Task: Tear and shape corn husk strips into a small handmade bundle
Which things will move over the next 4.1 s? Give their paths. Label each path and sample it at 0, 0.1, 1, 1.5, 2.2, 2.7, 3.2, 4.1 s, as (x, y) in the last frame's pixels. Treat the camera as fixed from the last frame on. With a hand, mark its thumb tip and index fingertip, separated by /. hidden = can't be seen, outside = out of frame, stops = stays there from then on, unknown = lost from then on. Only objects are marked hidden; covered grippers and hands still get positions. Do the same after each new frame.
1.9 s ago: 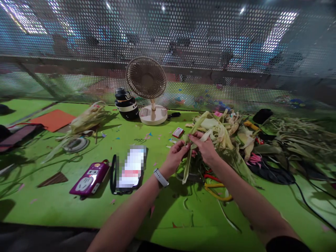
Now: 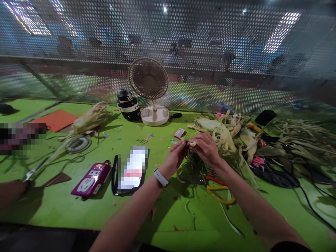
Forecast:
small green corn husk bundle: (190, 144) (190, 143) (191, 137) (189, 135) (190, 135) (190, 136) (186, 136) (189, 135)
left hand: (188, 143)/(188, 143) (188, 144)/(188, 143) (194, 147)/(193, 141) (194, 147)/(193, 142) (195, 148)/(194, 145) (192, 148)/(189, 144) stops
right hand: (191, 145)/(187, 142) (192, 145)/(187, 142) (191, 141)/(190, 145) (191, 140)/(190, 145) (191, 138)/(189, 143) (191, 139)/(188, 139) (189, 141)/(186, 141) (191, 138)/(187, 135)

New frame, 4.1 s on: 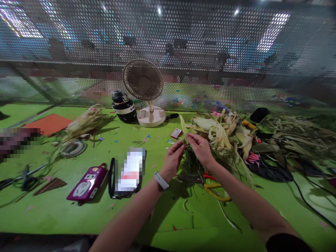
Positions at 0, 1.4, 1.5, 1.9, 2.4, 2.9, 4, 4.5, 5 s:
right hand: (187, 137)/(184, 135) (186, 144)/(184, 147) (186, 145)/(183, 146) (187, 145)/(184, 145) (188, 140)/(185, 141) (187, 140)/(184, 139) (185, 142)/(186, 131) (191, 139)/(189, 139) (185, 139)/(185, 144)

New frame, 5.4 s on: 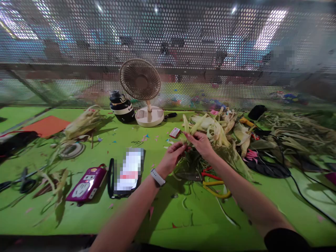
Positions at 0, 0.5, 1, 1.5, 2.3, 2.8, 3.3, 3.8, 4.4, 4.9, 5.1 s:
small green corn husk bundle: (187, 135) (183, 140) (185, 146) (183, 144) (183, 135) (182, 134) (182, 135) stops
left hand: (187, 147)/(185, 145) (185, 146)/(183, 142) (181, 143)/(178, 141) (180, 142)/(177, 140) (183, 145)/(178, 140) (185, 147)/(180, 141) (184, 148)/(179, 141) (184, 148)/(178, 140) (183, 148)/(178, 139) (181, 144)/(178, 140) (181, 143)/(178, 139)
right hand: (185, 135)/(188, 141) (187, 134)/(192, 143) (194, 145)/(186, 141) (188, 148)/(179, 147) (183, 139)/(181, 141) (182, 138)/(180, 140) (183, 139)/(181, 139) (183, 139)/(181, 138) (183, 139)/(184, 136) (182, 141)/(183, 134) (183, 140)/(185, 132)

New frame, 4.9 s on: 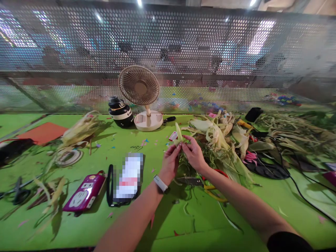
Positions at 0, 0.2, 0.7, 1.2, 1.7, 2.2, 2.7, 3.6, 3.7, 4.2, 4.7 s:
left hand: (181, 148)/(178, 144) (181, 147)/(178, 143) (181, 148)/(175, 142) (184, 149)/(177, 141) (184, 148)/(179, 146) (188, 151)/(186, 149) (187, 150)/(185, 151) (179, 146)/(178, 145) (180, 147)/(178, 146) (182, 148)/(180, 143) (180, 146)/(176, 143)
right hand: (182, 144)/(182, 138) (183, 144)/(184, 136) (185, 142)/(186, 142) (184, 141)/(182, 144) (183, 143)/(181, 146) (183, 140)/(179, 141) (190, 137)/(187, 133) (183, 142)/(182, 143) (183, 143)/(181, 141) (182, 147)/(181, 146) (184, 146)/(184, 146)

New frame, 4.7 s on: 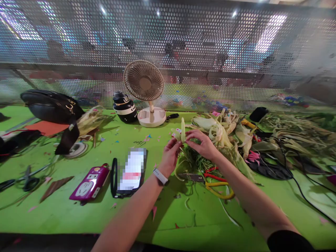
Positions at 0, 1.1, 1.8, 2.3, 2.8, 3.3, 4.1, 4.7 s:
small green corn husk bundle: (182, 137) (185, 145) (182, 144) (179, 143) (183, 137) (182, 138) (181, 139) (182, 136)

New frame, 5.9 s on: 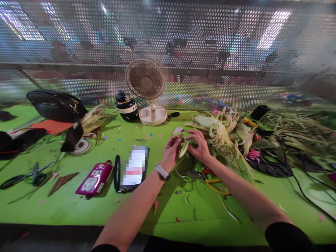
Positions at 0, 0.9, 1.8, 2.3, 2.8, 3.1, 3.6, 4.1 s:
small green corn husk bundle: (184, 143) (187, 143) (188, 144) (187, 144) (186, 138) (187, 137) (187, 143) (187, 144)
right hand: (188, 143)/(187, 140) (189, 143)/(182, 138) (188, 143)/(182, 138) (188, 142)/(182, 140) (188, 141)/(184, 140) (188, 141)/(184, 139) (187, 145)/(183, 142) (189, 145)/(183, 147)

